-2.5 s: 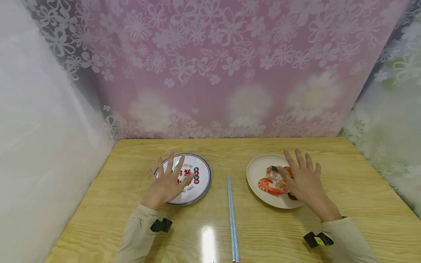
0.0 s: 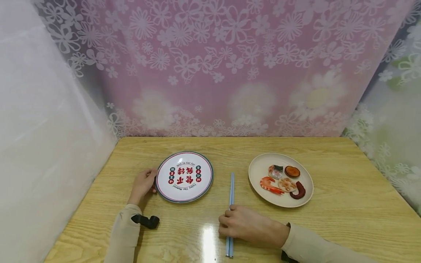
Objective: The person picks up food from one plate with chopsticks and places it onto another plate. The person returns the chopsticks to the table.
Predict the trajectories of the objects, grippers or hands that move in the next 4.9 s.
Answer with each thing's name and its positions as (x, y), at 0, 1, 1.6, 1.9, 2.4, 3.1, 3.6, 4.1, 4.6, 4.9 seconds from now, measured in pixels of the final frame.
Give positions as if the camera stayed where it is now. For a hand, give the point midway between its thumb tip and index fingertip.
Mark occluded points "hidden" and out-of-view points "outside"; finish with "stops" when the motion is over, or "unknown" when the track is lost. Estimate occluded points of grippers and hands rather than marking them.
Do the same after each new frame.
pair of light blue chopsticks: (232, 213) (235, 214) (236, 206) (256, 187) (296, 157) (295, 162) (302, 166) (312, 171) (314, 174) (306, 178)
right hand: (231, 232) (234, 231) (232, 210) (251, 186) (296, 149) (297, 154) (292, 166) (303, 167) (307, 169) (298, 174)

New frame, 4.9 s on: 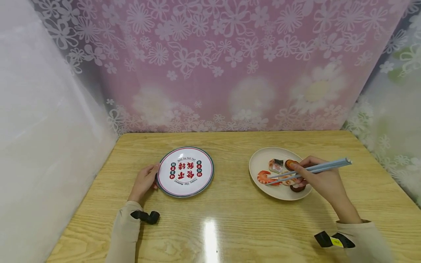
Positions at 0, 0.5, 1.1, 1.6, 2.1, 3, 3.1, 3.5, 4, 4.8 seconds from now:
pair of light blue chopsticks: (307, 171) (304, 171) (307, 169) (310, 170) (311, 169) (304, 166) (303, 166) (297, 165) (290, 163) (278, 160)
orange-red shrimp: (266, 178) (265, 176) (266, 174) (267, 170) (267, 168) (260, 165) (259, 164) (254, 163) (248, 163) (237, 161)
right hand: (299, 167) (300, 163) (304, 162) (307, 161) (308, 160) (300, 158) (299, 157) (294, 155) (287, 154) (274, 151)

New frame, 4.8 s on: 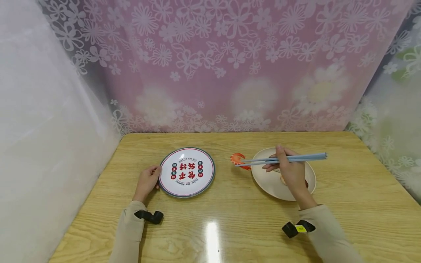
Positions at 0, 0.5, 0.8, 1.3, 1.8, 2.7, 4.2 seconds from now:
pair of light blue chopsticks: (280, 160) (272, 159) (266, 160) (259, 160) (254, 159) (246, 158) (226, 160)
orange-red shrimp: (239, 161) (234, 162) (230, 163) (224, 163) (219, 162) (211, 161) (197, 165)
right hand: (276, 151) (270, 151) (264, 151) (257, 152) (252, 150) (243, 149) (225, 154)

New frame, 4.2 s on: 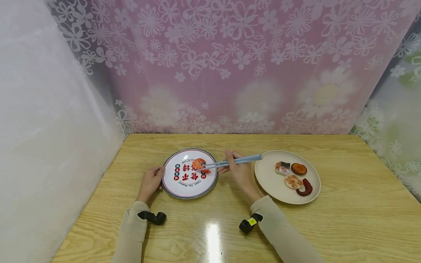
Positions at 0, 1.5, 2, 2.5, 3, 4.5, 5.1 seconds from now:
pair of light blue chopsticks: (230, 162) (231, 162) (236, 161) (264, 162) (285, 168) (341, 190) (343, 190)
right hand: (229, 156) (229, 155) (235, 154) (259, 153) (281, 159) (336, 177) (338, 179)

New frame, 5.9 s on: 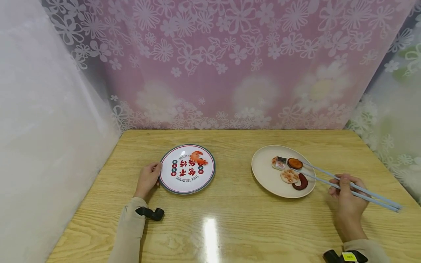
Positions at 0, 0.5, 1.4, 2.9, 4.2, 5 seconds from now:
pair of light blue chopsticks: (343, 186) (333, 183) (338, 186) stops
right hand: (342, 174) (332, 173) (342, 174) stops

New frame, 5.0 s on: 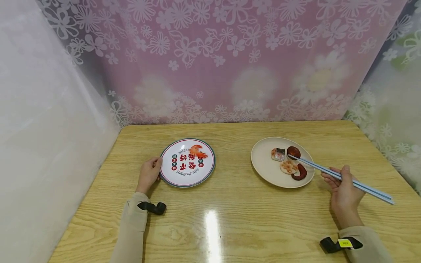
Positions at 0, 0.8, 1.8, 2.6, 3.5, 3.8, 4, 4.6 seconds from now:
pair of light blue chopsticks: (337, 177) (331, 175) (322, 171) (316, 170) (311, 169) (308, 168) (307, 166) (298, 164)
round brown and orange food piece: (293, 153) (288, 152) (279, 150) (274, 149) (268, 150) (265, 150) (264, 148) (257, 148)
right hand: (342, 165) (335, 163) (326, 160) (320, 158) (315, 158) (312, 157) (310, 156) (301, 153)

